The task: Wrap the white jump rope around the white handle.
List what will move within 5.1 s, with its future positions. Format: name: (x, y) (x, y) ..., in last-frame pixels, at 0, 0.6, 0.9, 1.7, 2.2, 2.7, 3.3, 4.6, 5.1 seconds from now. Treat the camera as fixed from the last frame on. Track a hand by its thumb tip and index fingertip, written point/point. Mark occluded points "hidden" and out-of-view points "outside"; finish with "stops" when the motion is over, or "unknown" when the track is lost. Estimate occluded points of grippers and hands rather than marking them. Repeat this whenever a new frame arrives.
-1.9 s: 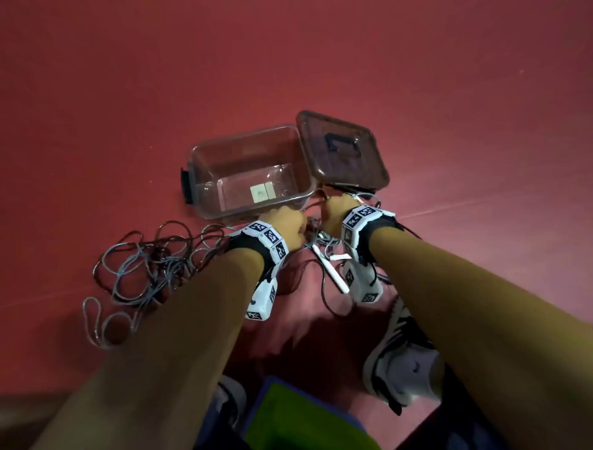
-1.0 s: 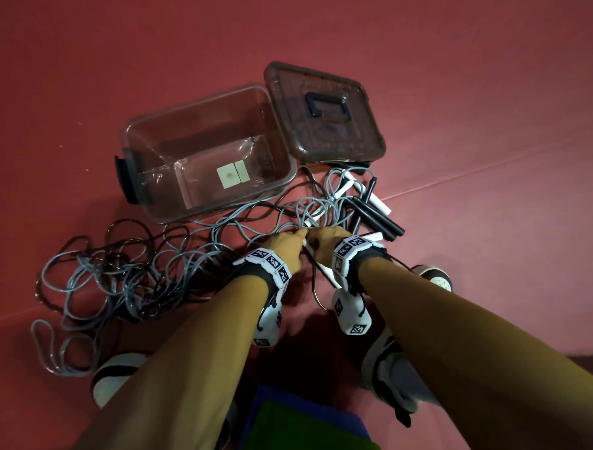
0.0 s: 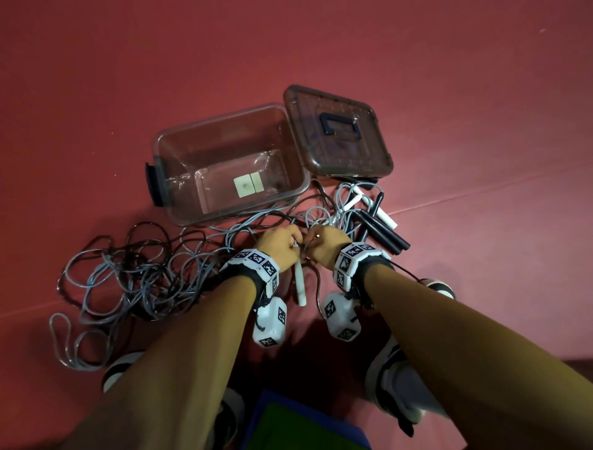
white-handled jump rope with grey cord: (299, 276) (284, 267) (256, 271) (242, 276) (218, 264) (198, 258) (220, 241) (202, 212) (203, 220)
left hand: (291, 248)/(300, 243) (281, 237)/(294, 220) (258, 232)/(267, 211) (219, 225)/(218, 194) (219, 244)/(212, 213) (200, 225)/(197, 209) (210, 195)/(208, 169) (187, 181)/(205, 191) (197, 200)/(212, 199)
right hand: (309, 253)/(305, 246) (304, 238)/(299, 229) (286, 229)/(271, 227) (219, 213)/(222, 206) (199, 198)/(216, 192) (210, 199)/(216, 201) (200, 250)/(242, 254) (195, 235)/(215, 253) (198, 254)/(235, 267)

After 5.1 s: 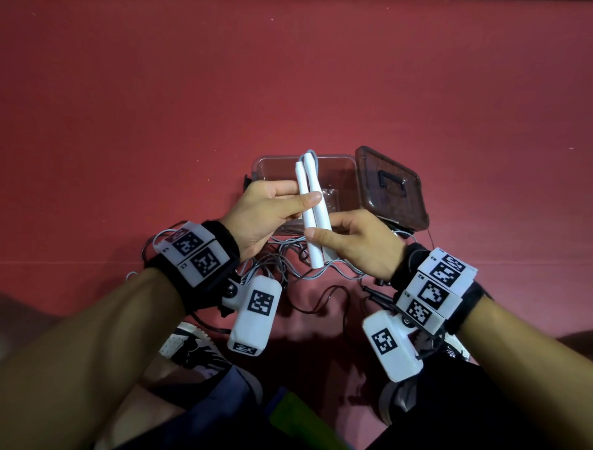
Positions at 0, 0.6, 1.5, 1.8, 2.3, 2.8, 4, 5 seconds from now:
white-handled jump rope with grey cord: (313, 211) (303, 207) (299, 238) (311, 245) (306, 199) (305, 228) (302, 197) (314, 255)
left hand: (315, 197)/(319, 200) (310, 198)/(312, 205) (298, 240)/(293, 243) (313, 249)/(311, 253) (304, 202)/(313, 205) (298, 232)/(293, 239) (302, 192)/(306, 203) (300, 253)/(304, 262)
right hand: (308, 229)/(321, 248) (308, 237)/(331, 245) (317, 230)/(321, 232) (321, 218)/(319, 219) (325, 217)/(332, 235) (312, 230)/(323, 241) (321, 230)/(323, 241) (308, 239)/(325, 236)

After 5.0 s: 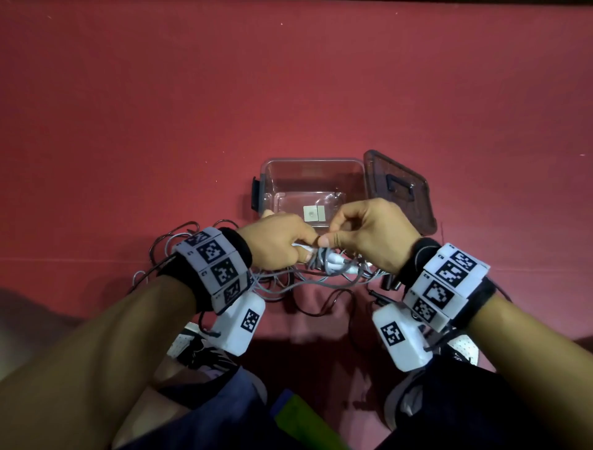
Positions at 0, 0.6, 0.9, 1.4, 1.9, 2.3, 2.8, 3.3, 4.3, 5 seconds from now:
white-handled jump rope with grey cord: (323, 258) (312, 255) (319, 266) (315, 265) (313, 248) (312, 234) (322, 250) (322, 249) (327, 237) (329, 243)
left hand: (309, 256)/(313, 265) (292, 245)/(292, 255) (301, 256)/(288, 259) (303, 260)/(300, 273) (302, 243)/(300, 251) (307, 228)/(308, 234) (312, 245)/(315, 248) (317, 246)/(343, 237) (316, 237)/(332, 220) (324, 244)/(359, 213)
right hand: (318, 242)/(334, 239) (318, 251)/(312, 246) (318, 245)/(314, 241) (325, 248)/(321, 243) (326, 243)/(324, 240) (323, 235)/(322, 231) (324, 233)/(328, 231) (324, 233)/(348, 225) (336, 200)/(352, 205) (338, 216)/(352, 216)

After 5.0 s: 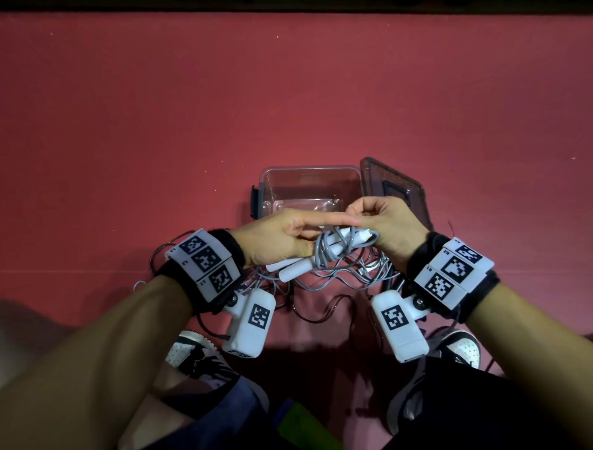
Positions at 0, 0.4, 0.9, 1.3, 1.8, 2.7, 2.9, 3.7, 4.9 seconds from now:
white-handled jump rope with grey cord: (327, 250) (327, 241) (324, 228) (319, 217) (323, 225) (316, 222) (317, 224) (317, 218) (321, 212)
left hand: (322, 251)/(356, 220) (322, 241)/(334, 218) (324, 230)/(335, 207) (314, 219)/(324, 197) (321, 237)/(332, 200) (314, 228)/(328, 209) (327, 225)/(329, 208) (330, 222)/(310, 213) (316, 221)/(316, 229)
right hand: (336, 223)/(349, 222) (334, 210)/(344, 217) (340, 219)/(338, 215) (332, 203)/(324, 202) (335, 209)/(329, 207) (330, 212)/(325, 226) (328, 213)/(323, 226) (321, 220)/(318, 222) (328, 214)/(342, 240)

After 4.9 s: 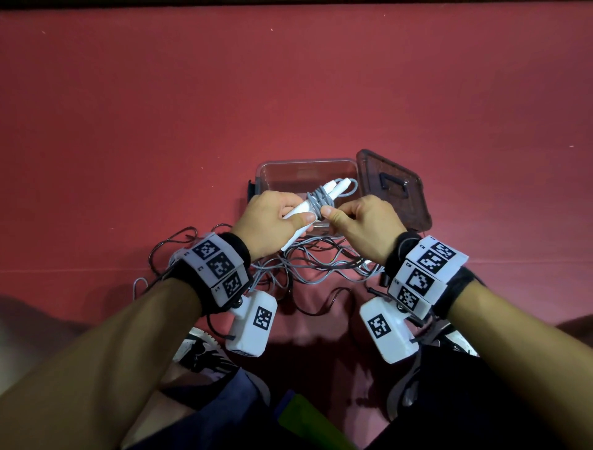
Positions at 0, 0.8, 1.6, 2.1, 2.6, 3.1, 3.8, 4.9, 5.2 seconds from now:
white-handled jump rope with grey cord: (317, 204) (307, 240) (321, 229) (315, 188) (310, 212) (315, 251) (310, 243) (317, 194) (312, 194)
left hand: (312, 213)/(312, 222) (301, 239)/(304, 238) (307, 241)/(331, 221) (306, 199)/(313, 196) (306, 214)/(301, 219) (306, 251)/(298, 253) (302, 244)/(320, 235) (308, 207)/(312, 203) (306, 202)/(295, 208)
right hand: (323, 206)/(339, 232) (319, 240)/(319, 247) (326, 206)/(325, 216) (319, 224)/(317, 236) (316, 231)/(305, 232) (324, 226)/(313, 227) (323, 209)/(331, 217) (328, 215)/(324, 223) (322, 234)/(341, 240)

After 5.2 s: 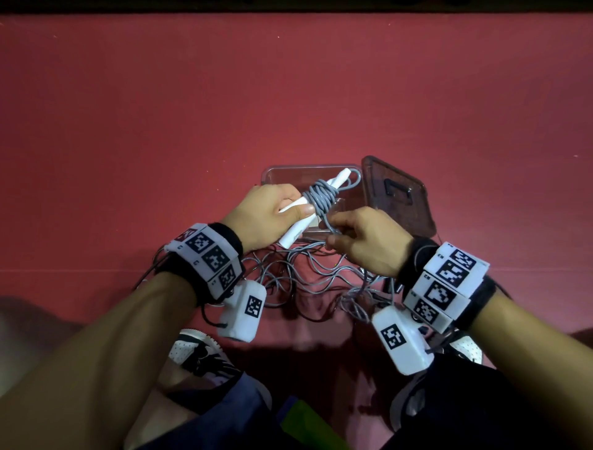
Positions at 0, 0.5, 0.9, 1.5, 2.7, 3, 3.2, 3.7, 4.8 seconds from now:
white-handled jump rope with grey cord: (319, 199) (319, 223) (329, 256) (329, 238) (321, 219) (315, 249) (320, 257) (317, 264) (326, 197)
left hand: (313, 207)/(302, 213) (314, 227)/(312, 222) (318, 256)/(313, 253) (315, 249)/(334, 232) (313, 227)/(307, 218) (311, 250)/(305, 248) (304, 255)/(299, 256) (301, 258)/(315, 259) (309, 215)/(307, 195)
right hand: (329, 239)/(347, 245) (319, 242)/(316, 247) (315, 245)/(328, 240) (332, 216)/(333, 223) (318, 246)/(318, 249) (320, 252)/(317, 250) (318, 246)/(320, 246) (322, 246)/(319, 250) (326, 239)/(317, 238)

